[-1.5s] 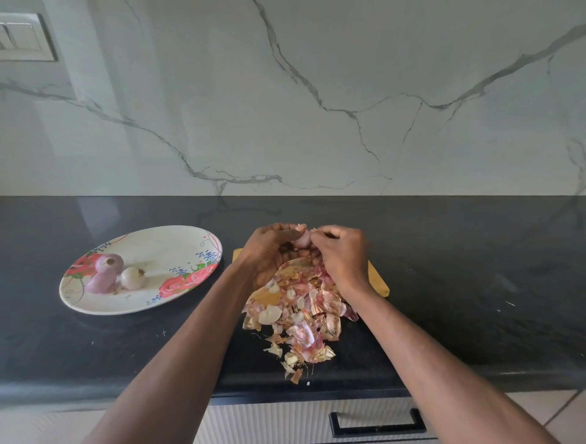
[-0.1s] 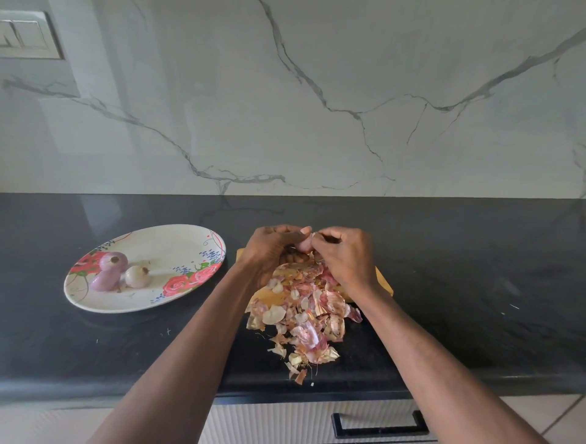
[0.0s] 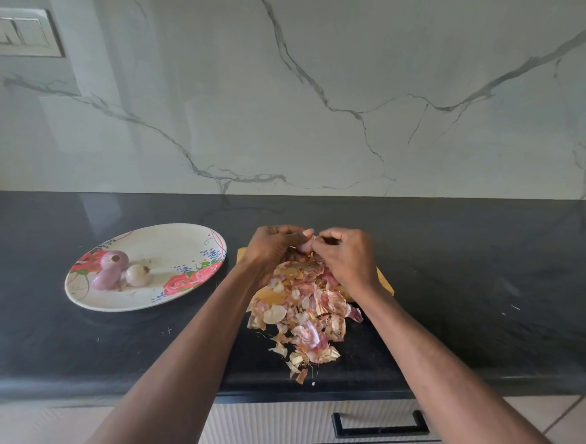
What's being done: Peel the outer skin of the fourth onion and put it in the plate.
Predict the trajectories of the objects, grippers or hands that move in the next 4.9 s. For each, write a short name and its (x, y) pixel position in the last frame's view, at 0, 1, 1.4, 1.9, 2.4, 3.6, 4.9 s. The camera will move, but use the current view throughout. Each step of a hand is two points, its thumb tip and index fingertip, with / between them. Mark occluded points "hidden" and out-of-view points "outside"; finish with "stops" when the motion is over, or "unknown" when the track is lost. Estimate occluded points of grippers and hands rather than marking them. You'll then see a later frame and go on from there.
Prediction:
small red onion: (306, 244) (303, 232) (303, 237) (307, 245) (306, 242) (310, 239) (304, 229)
left hand: (310, 234)/(312, 239) (295, 230)/(307, 226) (301, 224)/(308, 240) (308, 230)/(307, 250) (303, 227)/(307, 244) (308, 230)/(314, 237) (301, 221)/(308, 227)
right hand: (306, 242)/(305, 246) (312, 238)/(313, 222) (306, 247)/(307, 233) (305, 255)/(308, 246) (307, 249)/(311, 237) (328, 236)/(325, 236) (318, 231)/(318, 228)

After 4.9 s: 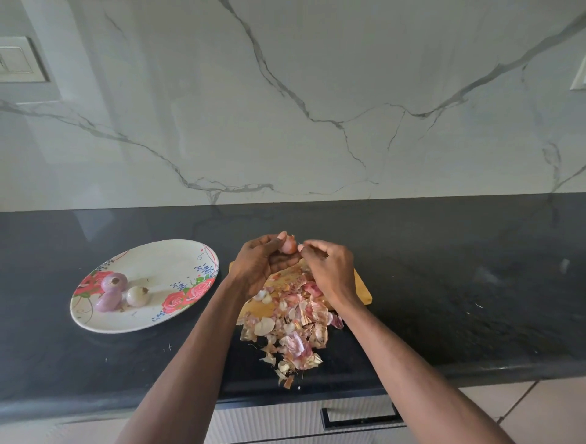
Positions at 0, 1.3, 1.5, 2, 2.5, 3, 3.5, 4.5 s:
left hand: (285, 237)/(292, 243) (294, 243)/(301, 246) (286, 240)/(296, 242) (283, 232)/(288, 238) (294, 242)/(297, 244) (297, 245)/(303, 246) (289, 241)/(293, 248) (288, 241)/(292, 244)
right hand: (301, 246)/(302, 243) (300, 248)/(305, 259) (314, 247)/(315, 263) (288, 249)/(292, 249) (292, 249)/(299, 238) (297, 249)/(299, 259) (299, 242)/(295, 248) (299, 245)/(298, 250)

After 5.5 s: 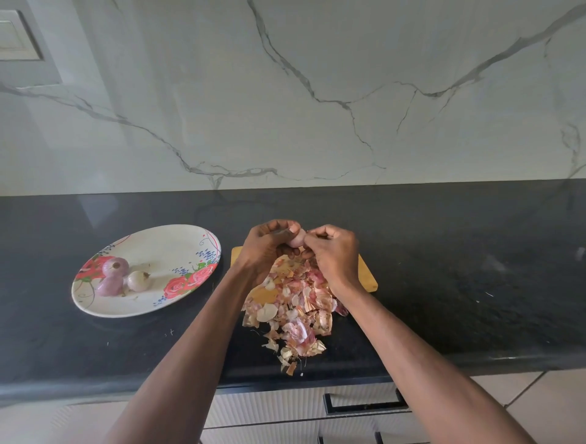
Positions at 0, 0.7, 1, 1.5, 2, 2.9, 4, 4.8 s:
small red onion: (297, 238) (287, 227) (286, 233) (291, 234) (292, 238) (283, 229) (295, 235) (297, 243)
left hand: (296, 230)/(301, 232) (280, 224)/(290, 220) (283, 221)/(295, 230) (289, 231)/(298, 230) (294, 230)/(290, 232) (276, 219)/(291, 224) (291, 225)/(300, 232) (302, 233)/(306, 244)
right hand: (298, 238)/(302, 241) (307, 240)/(307, 244) (291, 242)/(297, 228) (302, 241)/(302, 237) (302, 236)/(296, 239) (310, 244)/(305, 243) (315, 232)/(312, 225) (295, 241)/(302, 246)

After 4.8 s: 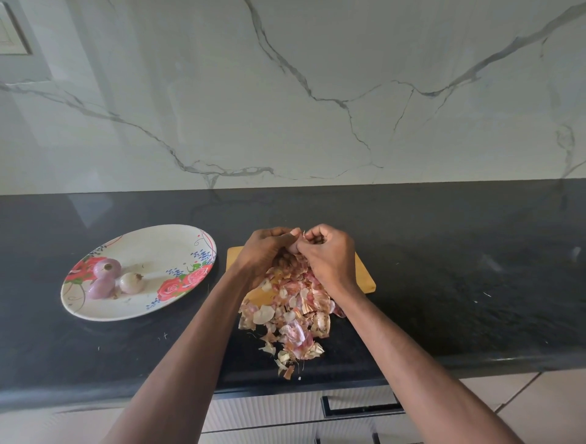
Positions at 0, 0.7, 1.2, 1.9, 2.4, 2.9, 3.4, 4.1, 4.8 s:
small red onion: (295, 244) (282, 228) (292, 239) (292, 240) (296, 239) (293, 232) (297, 232) (295, 230) (300, 236)
left hand: (299, 234)/(303, 244) (278, 223)/(290, 223) (294, 229)/(299, 239) (296, 229)/(300, 242) (297, 229)/(303, 236) (286, 229)/(295, 222) (296, 225)/(305, 228) (293, 220)/(305, 228) (302, 224)/(308, 237)
right hand: (293, 241)/(300, 246) (301, 244)/(301, 245) (292, 238)/(289, 229) (290, 238)/(291, 234) (303, 235)/(302, 237) (297, 232)/(301, 226) (295, 228)/(297, 245) (301, 226)/(300, 229) (300, 234)/(309, 250)

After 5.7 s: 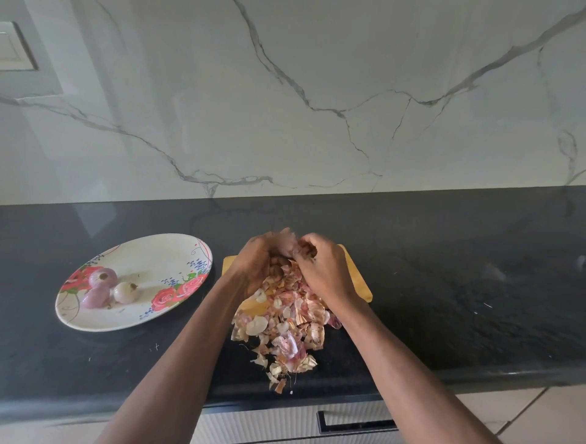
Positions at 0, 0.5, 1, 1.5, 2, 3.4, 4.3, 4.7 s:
small red onion: (287, 244) (290, 247) (284, 240) (287, 240) (292, 245) (291, 247) (298, 243) (301, 256)
left hand: (286, 237)/(292, 245) (292, 235)/(294, 243) (283, 240)/(292, 228) (278, 241)/(290, 235) (293, 250)/(296, 242) (291, 246)/(297, 244) (286, 243)/(296, 242) (297, 250)/(299, 254)
right hand: (288, 246)/(297, 247) (292, 245)/(299, 258) (307, 244)/(304, 232) (298, 240)/(302, 230) (296, 245)/(299, 239) (293, 245)/(298, 246) (308, 249)/(308, 252) (306, 253)/(305, 254)

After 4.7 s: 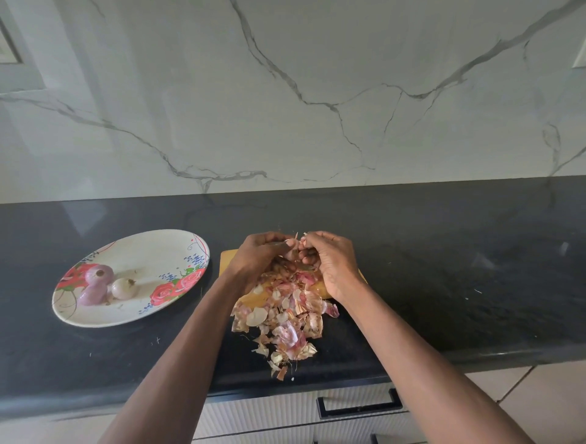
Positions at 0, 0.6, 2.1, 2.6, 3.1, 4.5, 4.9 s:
small red onion: (298, 248) (282, 232) (298, 239) (297, 240) (296, 245) (300, 240) (305, 234)
left hand: (294, 243)/(296, 246) (275, 230)/(281, 227) (287, 244)/(291, 235) (288, 239)/(294, 229) (289, 242)/(293, 233) (288, 240)/(290, 233) (265, 238)/(278, 237)
right hand: (303, 245)/(302, 246) (284, 248)/(290, 225) (292, 249)/(297, 224) (289, 247)/(296, 224) (290, 253)/(294, 230) (292, 247)/(297, 234) (301, 241)/(306, 227)

